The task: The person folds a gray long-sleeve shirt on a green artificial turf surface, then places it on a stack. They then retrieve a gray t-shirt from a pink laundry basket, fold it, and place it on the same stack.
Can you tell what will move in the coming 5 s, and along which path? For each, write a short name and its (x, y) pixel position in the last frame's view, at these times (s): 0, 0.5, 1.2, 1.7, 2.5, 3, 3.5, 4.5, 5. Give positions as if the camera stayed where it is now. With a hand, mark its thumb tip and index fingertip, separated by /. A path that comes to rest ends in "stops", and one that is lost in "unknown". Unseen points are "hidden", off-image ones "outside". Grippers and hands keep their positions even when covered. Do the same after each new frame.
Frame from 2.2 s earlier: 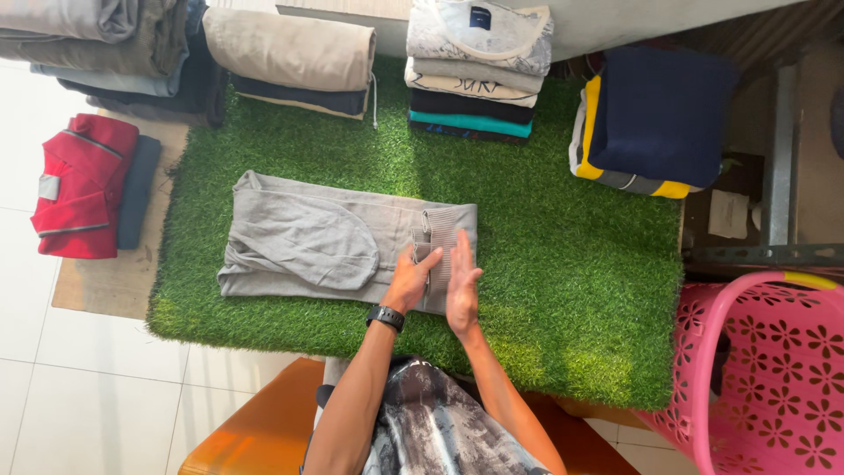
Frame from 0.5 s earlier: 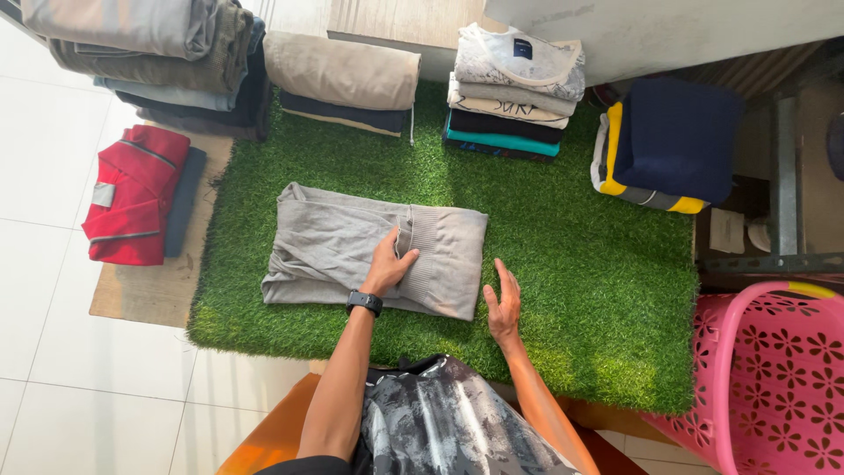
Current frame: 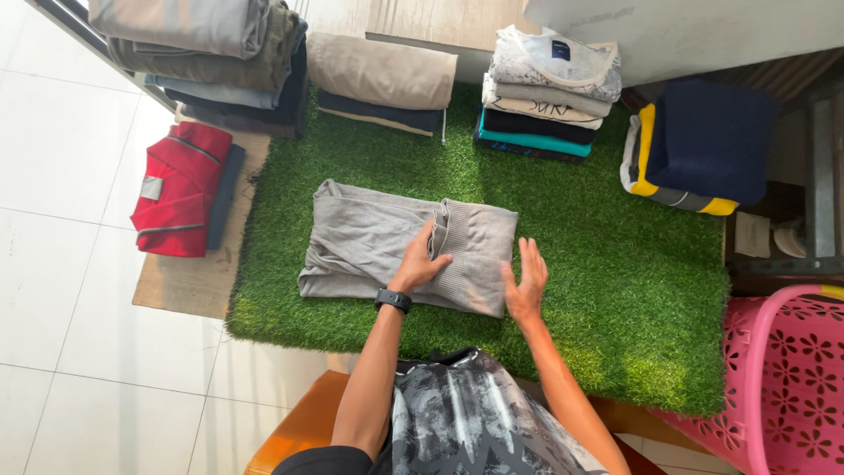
gray buttoned long-sleeve shirt: (409, 251) (407, 249) (409, 245) (404, 250) (409, 250) (409, 245) (386, 234) (367, 230) (368, 233)
left hand: (451, 257)/(438, 216) (443, 257)/(430, 217) (431, 237)/(433, 228) (433, 241)/(419, 217) (450, 256)/(439, 227) (439, 248)/(436, 228) (420, 230)/(425, 226) (349, 218)/(358, 219) (339, 219)/(337, 217)
right hand: (504, 263)/(524, 239) (452, 263)/(466, 228) (450, 266)/(463, 230) (461, 252)/(477, 222) (489, 254)/(512, 244) (486, 248)/(500, 228) (431, 231)/(456, 202) (366, 243)/(375, 215) (363, 244)/(377, 207)

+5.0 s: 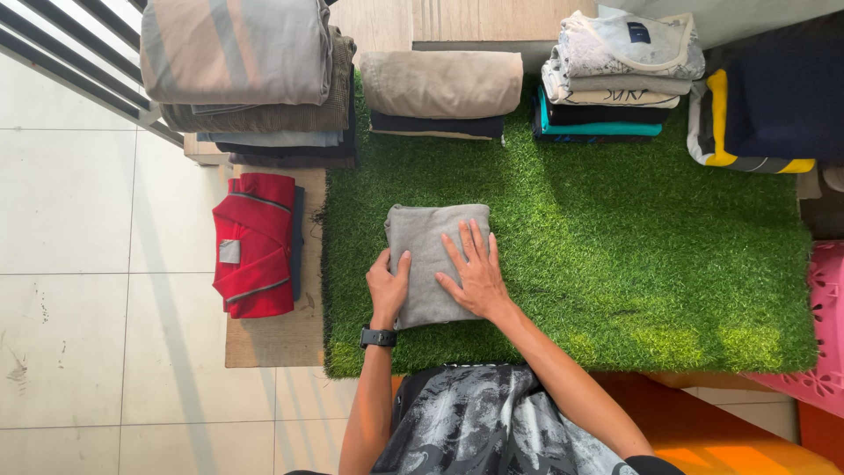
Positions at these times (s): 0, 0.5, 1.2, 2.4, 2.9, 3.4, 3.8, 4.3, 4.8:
gray buttoned long-sleeve shirt: (439, 263) (437, 260) (439, 266) (454, 232) (459, 247) (480, 272) (505, 290) (512, 281) (525, 283)
left hand: (407, 253)/(400, 248) (403, 256)/(384, 245) (417, 258)/(400, 230) (429, 255)/(451, 237) (398, 270)/(445, 250) (429, 282)/(441, 258) (472, 281)/(462, 250) (477, 269)/(470, 257) (503, 288)/(484, 275)
right hand: (437, 276)/(445, 235) (435, 278)/(442, 237) (458, 252)/(475, 221) (471, 275)/(460, 225) (486, 329)/(509, 285) (528, 299)/(518, 272) (538, 313)/(546, 273) (549, 291)/(548, 268) (558, 296)/(550, 270)

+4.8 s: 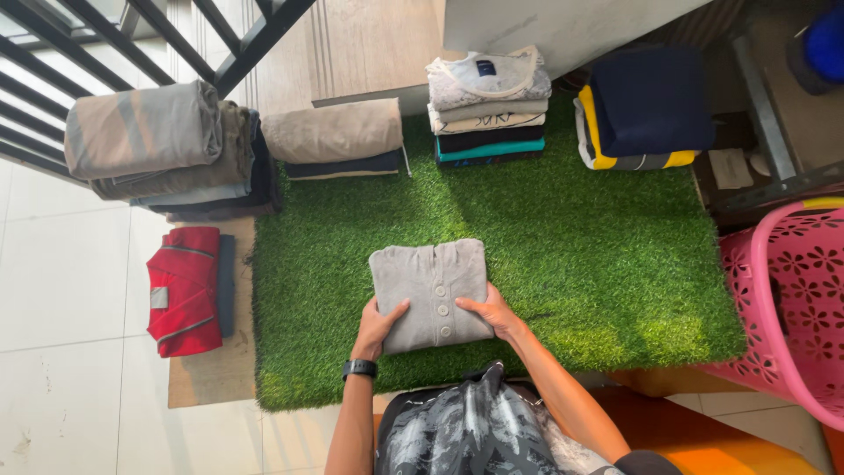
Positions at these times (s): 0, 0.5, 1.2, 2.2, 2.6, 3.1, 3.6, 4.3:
gray buttoned long-sleeve shirt: (431, 296) (484, 280) (621, 220) (713, 84) (690, 86) (687, 85) (694, 71) (676, 85)
left hand: (407, 303)/(398, 293) (459, 296)/(447, 278) (589, 236)/(571, 211) (690, 100)/(662, 69) (668, 97)/(633, 78) (662, 95)/(619, 84) (699, 67)/(693, 28) (676, 82)/(669, 50)
right hand: (458, 303)/(459, 280) (512, 287)/(513, 266) (647, 237)/(643, 211) (734, 103)/(731, 79) (715, 99)/(711, 79) (716, 95)/(714, 75) (693, 56)/(693, 32) (684, 66)/(688, 39)

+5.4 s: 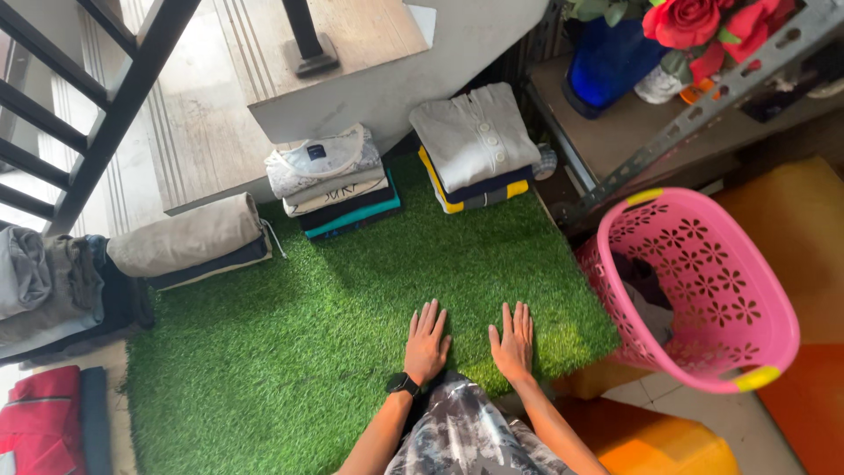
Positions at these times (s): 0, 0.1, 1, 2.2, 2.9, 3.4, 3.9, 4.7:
gray t-shirt: (649, 314) (649, 314) (649, 314) (649, 314) (649, 314) (649, 314) (649, 314) (594, 314)
left hand: (448, 338)/(443, 310) (444, 347)/(440, 320) (426, 386)/(421, 360) (456, 342)/(458, 333) (553, 324)/(557, 302) (592, 298)/(602, 273) (591, 300)/(594, 279) (589, 303)/(590, 283)
right hand: (491, 326)/(507, 301) (489, 335)/(504, 310) (478, 367)/(491, 336) (506, 361)/(504, 344) (614, 343)/(632, 338) (621, 337)/(630, 333) (616, 331)/(611, 339) (595, 332)/(601, 334)

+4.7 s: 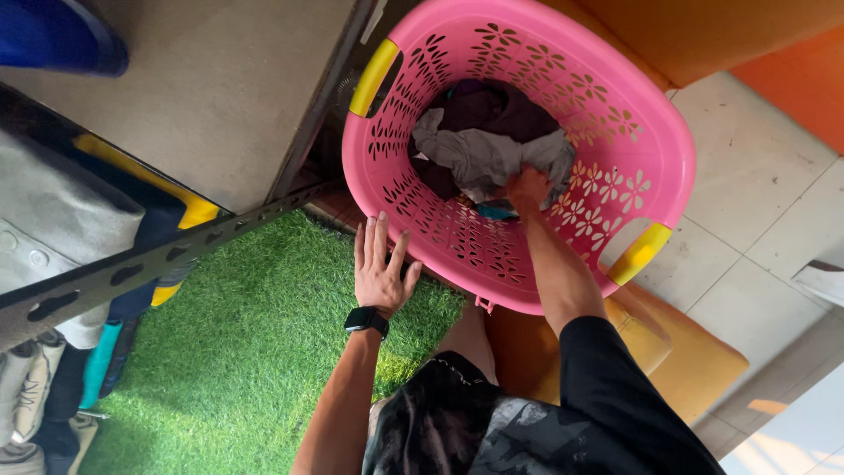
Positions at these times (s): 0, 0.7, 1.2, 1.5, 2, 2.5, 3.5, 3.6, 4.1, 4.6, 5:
gray t-shirt: (494, 158) (474, 189) (480, 276) (465, 304) (266, 463) outside outside outside outside outside outside
left hand: (418, 258)/(406, 228) (412, 260)/(400, 230) (450, 254)/(484, 272) (419, 266)/(428, 253) (205, 426)/(211, 401) outside outside outside outside outside outside
right hand: (510, 174)/(521, 167) (513, 166)/(497, 163) (492, 315)/(488, 272) (527, 323)/(486, 302) (402, 462)/(406, 430) (281, 413)/(229, 403) (342, 429)/(325, 430) (347, 433)/(332, 436) outside/(310, 471) (280, 471)/(282, 472) outside

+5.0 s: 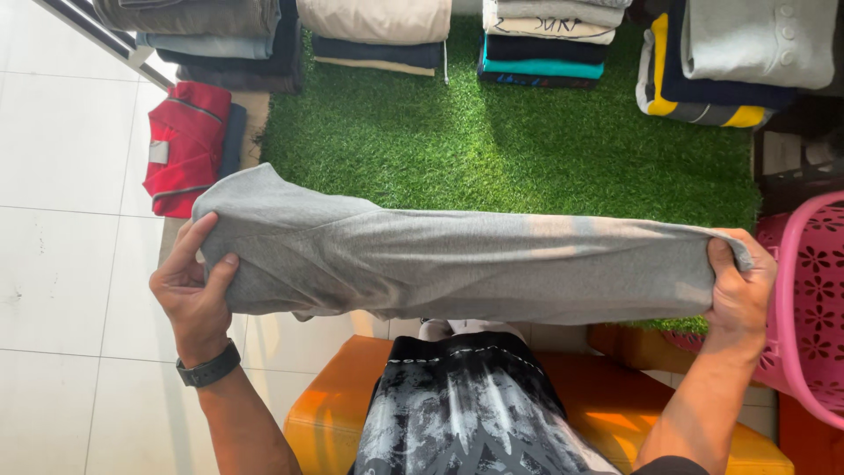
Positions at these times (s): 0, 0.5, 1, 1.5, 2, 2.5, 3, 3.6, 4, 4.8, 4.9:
gray t-shirt: (462, 264) (482, 218) (483, 200) (478, 214) (477, 207) (476, 191) (480, 201) (489, 165) (482, 180) (466, 195) (467, 194)
left hand: (237, 259)/(213, 214) (272, 184)/(256, 148) (326, 113)/(319, 99) (374, 112)/(362, 128) (372, 94)/(376, 87) (370, 73)/(368, 69) (362, 84)/(367, 73) (358, 42)/(352, 38) (374, 74)/(353, 48) (321, 125)/(308, 125) (322, 130)/(303, 128)
right hand: (713, 241)/(708, 241) (710, 175)/(702, 178) (647, 142)/(642, 141) (623, 159)/(619, 160) (617, 154)/(617, 155) (634, 134)/(636, 136) (619, 142)/(630, 142) (657, 116)/(655, 118) (624, 121)/(640, 117) (587, 151)/(611, 139) (586, 151)/(610, 138)

